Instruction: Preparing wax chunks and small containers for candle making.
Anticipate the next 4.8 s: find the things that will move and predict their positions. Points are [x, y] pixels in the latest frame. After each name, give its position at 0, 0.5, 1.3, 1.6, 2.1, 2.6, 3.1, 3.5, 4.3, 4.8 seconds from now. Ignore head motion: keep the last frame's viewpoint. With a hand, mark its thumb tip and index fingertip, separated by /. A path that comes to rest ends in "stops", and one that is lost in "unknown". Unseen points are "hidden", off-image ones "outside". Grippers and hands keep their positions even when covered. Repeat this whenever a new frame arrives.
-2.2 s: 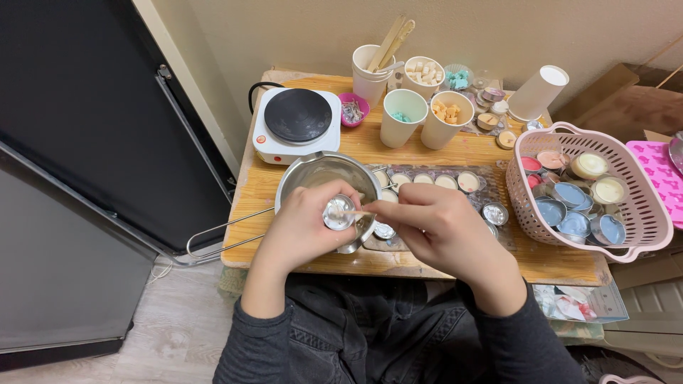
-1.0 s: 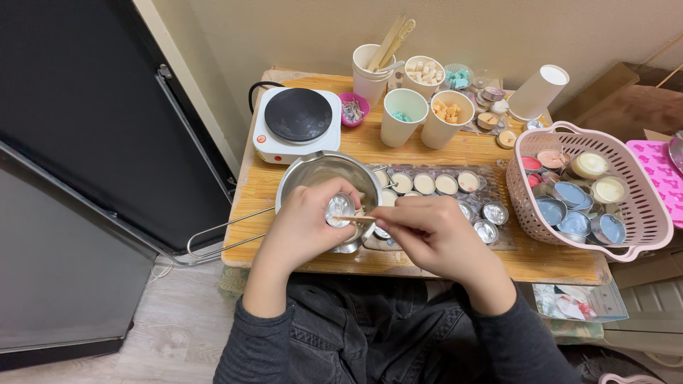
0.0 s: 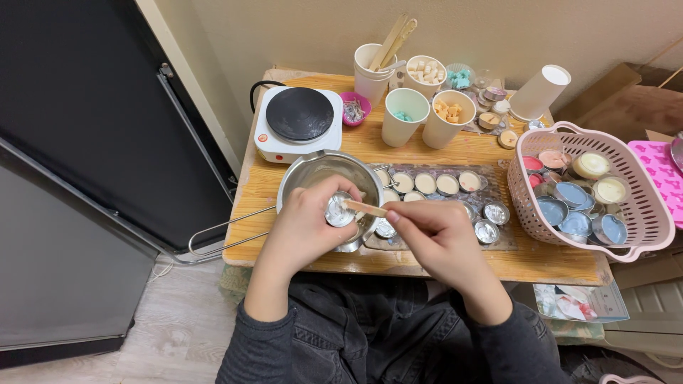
wooden craft stick: [367, 208] [361, 213] [363, 218] [359, 229] [351, 227] [360, 221] [356, 221] [355, 212] [344, 211] [338, 211]
empty aluminium tealight cup: [339, 209] [342, 210] [340, 218] [341, 219] [343, 216] [336, 211] [336, 212] [330, 208] [288, 182] [287, 183]
left hand: [353, 225]/[353, 198] [364, 225]/[354, 186] [362, 234]/[356, 192] [359, 237]/[356, 193] [368, 236]/[353, 190] [353, 221]/[339, 187] [359, 222]/[341, 190] [345, 219]/[336, 187] [310, 192]/[293, 167] [310, 190]/[292, 170]
right hand: [393, 217]/[388, 207] [390, 221]/[380, 220] [390, 219]/[382, 218] [388, 233]/[383, 228] [380, 227]/[367, 238] [387, 228]/[380, 225] [383, 227]/[371, 231] [382, 221]/[374, 215] [336, 207]/[326, 195] [358, 220]/[353, 217]

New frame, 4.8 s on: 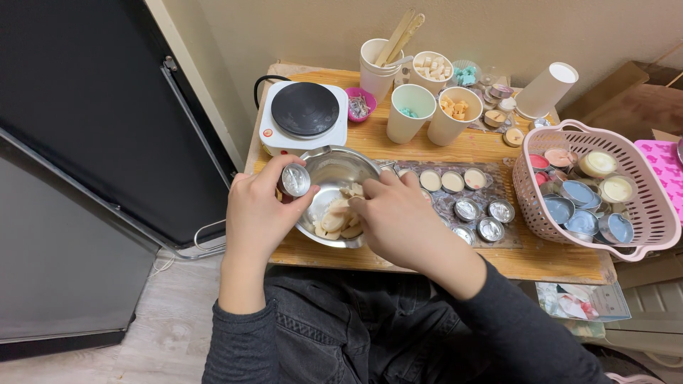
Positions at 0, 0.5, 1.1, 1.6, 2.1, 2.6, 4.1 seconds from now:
wooden craft stick: [346, 209] [367, 185] [354, 205] [367, 205] [361, 203] [361, 203] [359, 210]
empty aluminium tealight cup: [295, 180] [315, 185] [340, 197] [345, 200] [343, 199] [340, 199] [302, 215]
left hand: [318, 188]/[300, 167] [339, 199]/[326, 167] [352, 216]/[357, 185] [349, 219]/[358, 191] [349, 218]/[355, 190] [347, 216]/[352, 187] [334, 221]/[308, 194]
right hand: [366, 219]/[360, 216] [400, 192]/[388, 182] [393, 216]/[369, 199] [417, 203]/[383, 191] [394, 208]/[383, 198] [389, 207]/[383, 198] [390, 222]/[372, 203]

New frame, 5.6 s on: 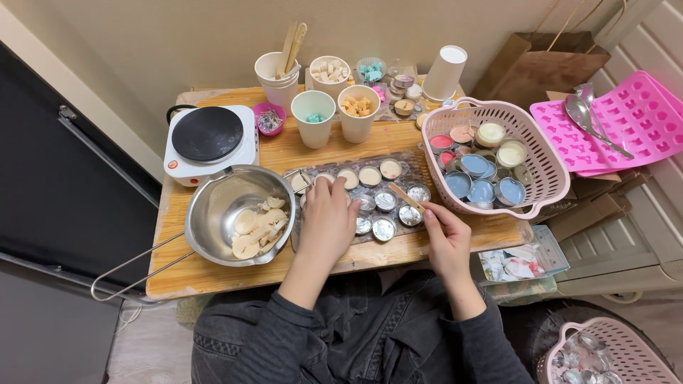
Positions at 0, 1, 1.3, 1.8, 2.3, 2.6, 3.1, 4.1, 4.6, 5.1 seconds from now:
wooden craft stick: [408, 198] [412, 200] [399, 207] [401, 196] [264, 216] [245, 222] [250, 232] [244, 230] [235, 226] [229, 215]
tealight cup with pink-spotted cream wax: hidden [342, 196] [344, 197] [347, 206] [229, 221] [218, 223] [229, 217] [231, 214] [226, 212] [229, 207]
left hand: [359, 205]/[343, 180] [352, 205]/[329, 192] [350, 205]/[332, 187] [360, 216]/[343, 186] [256, 223]/[230, 198] [249, 227]/[230, 201] [241, 224]/[240, 207] [244, 223]/[242, 205] [242, 219]/[238, 203] [242, 215]/[232, 198]
right hand: [427, 213]/[421, 204] [423, 220]/[415, 228] [409, 223]/[399, 233] [406, 217]/[397, 227] [293, 225]/[289, 227] [274, 230]/[275, 221] [276, 247]/[273, 236] [262, 248]/[259, 233] [253, 244]/[248, 227] [244, 230]/[239, 215]

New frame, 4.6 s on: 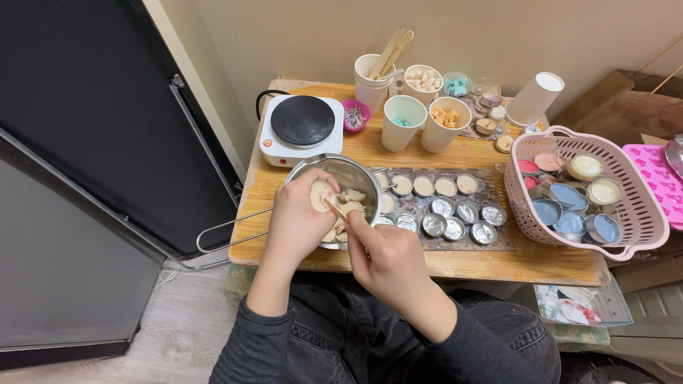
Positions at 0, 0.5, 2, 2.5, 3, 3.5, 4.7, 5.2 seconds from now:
wooden craft stick: [336, 210] [336, 199] [366, 198] [345, 203] [352, 205] [355, 211] [357, 207] [345, 202]
tealight cup with pink-spotted cream wax: [322, 195] [324, 192] [318, 199] [333, 202] [335, 202] [333, 202] [334, 202] [295, 194]
left hand: [335, 205]/[335, 189] [334, 201]/[329, 184] [348, 213]/[337, 181] [344, 216]/[344, 195] [345, 216]/[347, 196] [341, 211]/[343, 190] [347, 216]/[345, 193] [307, 201]/[300, 177]
right hand: [349, 230]/[349, 214] [347, 216]/[346, 201] [390, 213]/[385, 202] [381, 221]/[367, 204] [385, 216]/[373, 202] [380, 218]/[375, 210] [383, 214]/[373, 212] [373, 214]/[364, 200]

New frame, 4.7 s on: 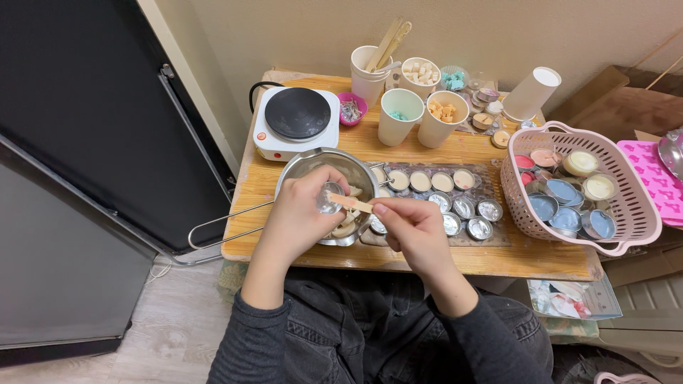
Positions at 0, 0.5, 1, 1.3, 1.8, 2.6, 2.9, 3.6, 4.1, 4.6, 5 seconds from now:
wooden craft stick: [352, 203] [341, 198] [322, 196] [334, 190] [345, 183] [349, 204] [348, 207] [403, 187] [481, 197] [483, 197] [492, 211]
tealight cup with pink-spotted cream wax: [329, 197] [289, 190] [278, 189] [278, 188] [279, 188] [289, 190] [289, 191] [338, 204] [371, 200] [396, 197] [413, 195]
left hand: [343, 212]/[341, 188] [302, 197]/[294, 172] [301, 190]/[284, 171] [302, 190]/[285, 171] [302, 190]/[286, 172] [312, 192]/[296, 171] [313, 193]/[297, 174] [367, 207]/[346, 186] [446, 212]/[435, 182] [432, 211]/[430, 176] [436, 235]/[439, 218]
right hand: [379, 210]/[369, 207] [369, 209]/[360, 196] [346, 206]/[327, 188] [366, 201]/[344, 183] [380, 192]/[355, 177] [368, 197]/[363, 192] [364, 199]/[359, 197] [430, 183]/[421, 175] [497, 215]/[493, 206] [500, 215]/[496, 206] [489, 223]/[494, 238]

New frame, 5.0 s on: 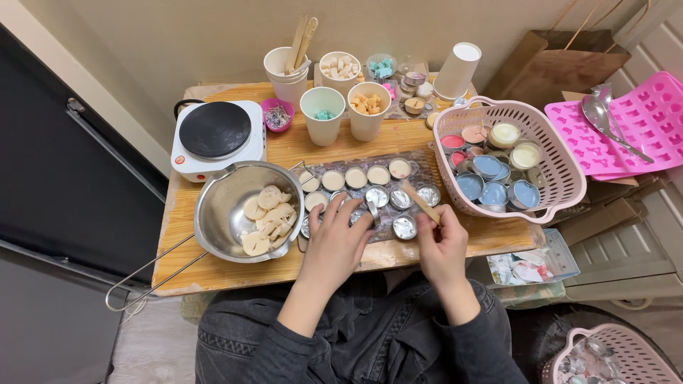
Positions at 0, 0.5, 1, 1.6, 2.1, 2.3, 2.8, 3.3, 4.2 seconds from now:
wooden craft stick: [420, 202] [431, 200] [436, 198] [308, 159] [302, 154] [307, 154] [295, 141] [295, 161] [265, 235]
empty aluminium tealight cup: [362, 219] [381, 217] [385, 223] [388, 226] [388, 226] [388, 226] [388, 226] hidden hidden
tealight cup with cream wax: [316, 202] [316, 202] [316, 202] [317, 204] [317, 207] [318, 206] [284, 212] [256, 210] [245, 220]
left hand: [370, 236]/[369, 219] [385, 231]/[386, 212] [379, 240]/[378, 218] [302, 273]/[290, 263] [245, 225]/[230, 212] [247, 223]/[230, 209] [287, 242]/[270, 190] [275, 226]/[246, 195] [260, 234]/[257, 208]
right hand: [418, 215]/[426, 228] [413, 227]/[433, 220] [409, 218]/[429, 213] [310, 216]/[327, 184] [307, 211]/[329, 182] [306, 212]/[331, 176] [277, 234]/[300, 188] [307, 177]/[308, 197] [297, 253]/[281, 234]

